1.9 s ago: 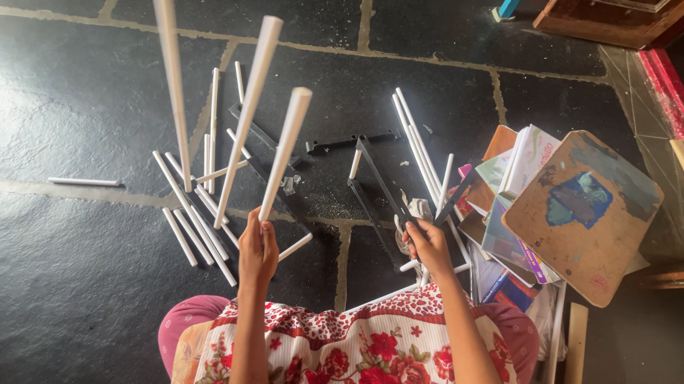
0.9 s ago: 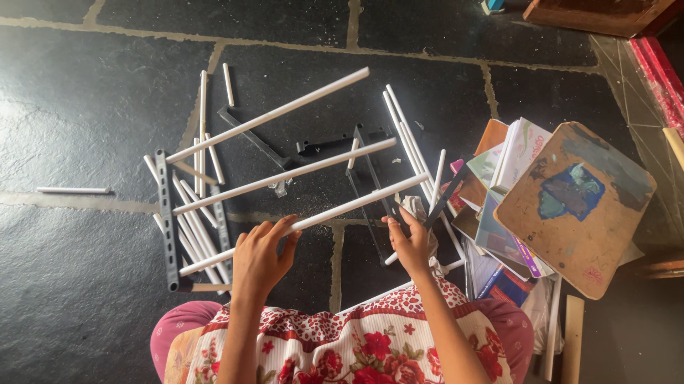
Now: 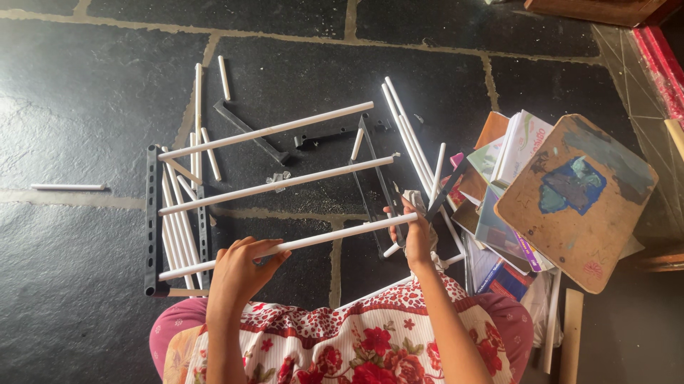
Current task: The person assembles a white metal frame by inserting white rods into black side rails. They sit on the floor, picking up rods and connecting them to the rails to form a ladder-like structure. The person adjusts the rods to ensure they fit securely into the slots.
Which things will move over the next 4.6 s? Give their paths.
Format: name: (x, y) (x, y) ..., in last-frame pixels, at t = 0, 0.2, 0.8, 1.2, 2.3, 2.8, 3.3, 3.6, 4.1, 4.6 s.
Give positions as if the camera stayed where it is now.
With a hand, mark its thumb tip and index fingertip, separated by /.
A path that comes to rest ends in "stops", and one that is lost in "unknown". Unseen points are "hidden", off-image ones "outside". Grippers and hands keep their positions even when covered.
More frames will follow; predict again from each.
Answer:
black side rail frame with short white rods: (379, 190) (379, 189) (379, 187) (390, 184) (387, 165) (385, 169) (384, 187) stops
long white rod: (289, 245) (289, 247) (303, 246) (294, 246) (275, 283) (277, 286) (266, 281) stops
long white rod: (277, 186) (277, 186) (279, 186) (278, 190) (277, 225) stops
left hand: (288, 257)/(281, 242) (289, 257)/(278, 244) (230, 280)/(199, 240) (179, 277)/(172, 248) (163, 285)/(170, 249) (179, 287)/(185, 250) (316, 261)/(314, 228) (404, 248)/(399, 226) (402, 254)/(404, 234) (403, 258)/(411, 242)
right hand: (410, 208)/(399, 196) (411, 208)/(399, 197) (416, 210)/(400, 204) (427, 208)/(421, 214) (375, 228)/(385, 200) (372, 229)/(381, 202) (398, 215)/(395, 202) (399, 217)/(402, 199) (403, 212)/(399, 212) (406, 210)/(402, 215)

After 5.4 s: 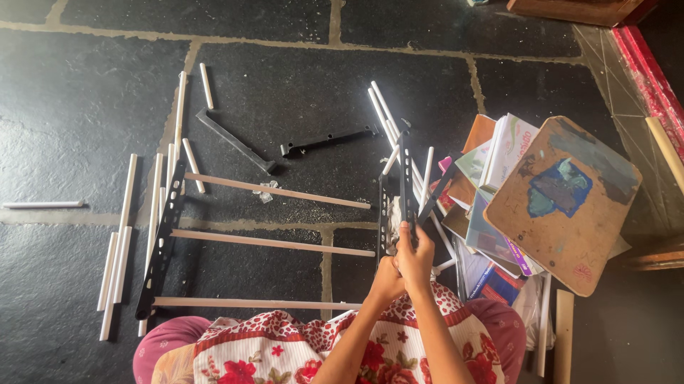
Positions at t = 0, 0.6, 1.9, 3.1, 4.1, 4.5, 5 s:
black side rail frame with short white rods: (397, 197) (398, 195) (376, 241) (357, 227) (335, 216) (338, 217) (332, 224)
left hand: (419, 273)/(412, 273) (414, 267)/(406, 274) (325, 223)/(325, 223) (268, 216)/(278, 223) (285, 214)/(287, 211) (285, 215)/(285, 202) (261, 209)/(284, 208)
right hand: (404, 224)/(397, 234) (411, 222)/(408, 229) (321, 192)/(333, 208) (447, 213)/(445, 197) (385, 213)/(377, 196) (392, 215)/(382, 198) (392, 222)/(376, 207)

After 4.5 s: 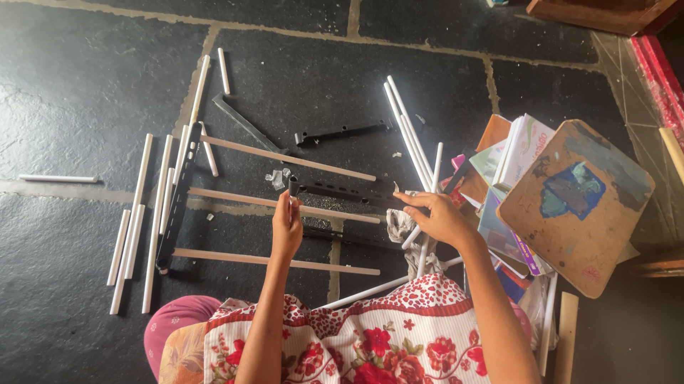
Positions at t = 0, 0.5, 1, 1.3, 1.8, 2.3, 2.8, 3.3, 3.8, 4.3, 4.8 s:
left hand: (297, 206)/(298, 193) (274, 198)/(296, 199) (287, 189)/(291, 206) (286, 193)/(282, 193) (281, 189)/(280, 191) (280, 189)/(289, 197) (279, 189)/(289, 198) (278, 189)/(289, 200) (278, 192)/(282, 193) (278, 191)/(286, 196) (279, 194)/(277, 196)
right hand: (405, 212)/(396, 194) (405, 219)/(390, 203) (404, 226)/(391, 209) (403, 226)/(388, 204) (433, 228)/(430, 215) (409, 225)/(411, 214) (410, 225)/(410, 219) (421, 228)/(415, 216) (425, 216)/(413, 214) (425, 218)/(410, 217) (426, 221)/(411, 222)

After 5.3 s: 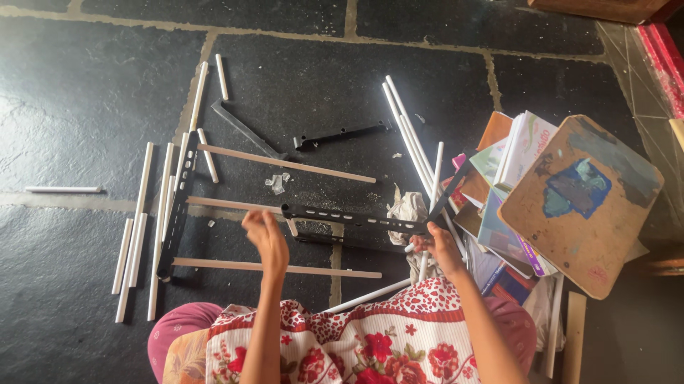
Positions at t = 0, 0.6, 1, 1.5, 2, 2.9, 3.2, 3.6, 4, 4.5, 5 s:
black rail frame with long white rods: (180, 205) (174, 202) (153, 206) (150, 214) (161, 223) (171, 223) (170, 223) (167, 222) (171, 225) stops
black side rail frame with short white rods: (353, 228) (406, 197) (415, 168) (381, 183) stops
long white rod: (278, 269) (277, 255) (256, 244) (254, 248) (266, 250) (281, 255) stops
long white rod: (273, 209) (277, 207) (257, 198) (256, 199) (265, 200) (280, 206) stops
left hand: (272, 211)/(266, 211) (347, 258)/(336, 258) (329, 237)/(318, 234) (324, 235)/(313, 233) (336, 234)/(323, 230) (350, 244)/(340, 240) (349, 243)/(338, 241) (350, 240)/(338, 238) (355, 246)/(344, 243) (353, 244)/(341, 239) (349, 243)/(337, 236)
right hand: (432, 223)/(418, 233) (510, 223)/(486, 238) (493, 221)/(468, 234) (420, 221)/(405, 216) (426, 219)/(402, 216) (433, 219)/(419, 214) (427, 219)/(412, 217) (426, 221)/(408, 227) (427, 220)/(410, 225) (412, 225)/(400, 229) (416, 224)/(402, 230)

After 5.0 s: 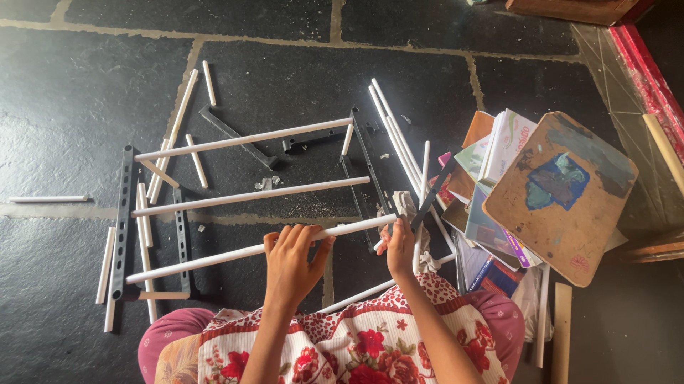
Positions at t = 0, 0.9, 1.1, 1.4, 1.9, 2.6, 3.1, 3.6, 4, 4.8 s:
black rail frame with long white rods: (152, 224) (154, 222) (153, 223) (152, 217) (149, 218) (154, 213) (152, 212) (151, 212) (150, 213) (131, 219)
long white rod: (261, 249) (256, 233) (256, 231) (248, 218) (255, 230) (258, 241) (258, 243) (257, 242) (256, 243) (244, 241)
long white rod: (250, 196) (249, 190) (249, 191) (248, 183) (249, 185) (254, 183) (252, 187) (247, 194) (247, 194) (234, 190)
left hand: (331, 240)/(320, 233) (319, 217)/(308, 214) (322, 212)/(309, 209) (315, 200)/(302, 197) (327, 213)/(315, 212) (337, 230)/(333, 226) (342, 232)/(337, 230) (341, 230)/(335, 229) (341, 230)/(338, 228) (315, 232)/(313, 228)
right hand: (400, 220)/(386, 228) (401, 219)/(387, 228) (401, 218)/(387, 227) (400, 218)/(387, 229) (401, 218)/(388, 226) (401, 219)/(387, 226) (394, 220)/(385, 228) (393, 221)/(383, 231) (391, 221)/(381, 229) (422, 217)/(403, 231)

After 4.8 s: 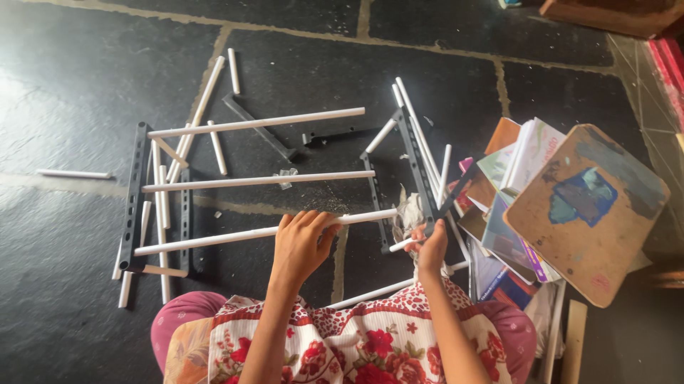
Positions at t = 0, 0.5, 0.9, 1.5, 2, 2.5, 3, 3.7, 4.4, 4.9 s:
black rail frame with long white rods: (159, 203) (164, 210) (163, 218) (168, 233) (174, 222) (168, 219) (182, 219) (185, 215) (191, 212) (167, 222)
black side rail frame with short white rods: (398, 181) (381, 185) (381, 217) stops
long white rod: (265, 233) (276, 246) (280, 254) (298, 270) (318, 257) (383, 215) (210, 209) (226, 218) (260, 229) (263, 211)
long white rod: (259, 181) (267, 195) (270, 199) (283, 221) (290, 212) (281, 207) (285, 233) (286, 248) (300, 258) (358, 249)
left hand: (336, 229)/(333, 225) (350, 243)/(344, 239) (351, 256)/(347, 245) (152, 258)/(149, 253) (174, 249)/(175, 252) (157, 251)/(163, 256) (182, 257)/(170, 248) (178, 255)/(166, 243) (183, 249)/(173, 238) (161, 250)/(151, 242)
right hand: (440, 222)/(420, 234) (411, 230)/(411, 220) (350, 276)/(353, 260) (303, 243)/(292, 266) (284, 232)/(281, 265) (347, 215)/(344, 246) (214, 215)/(213, 208) (208, 222)/(220, 225) (222, 223)/(230, 220) (269, 219)/(278, 216)

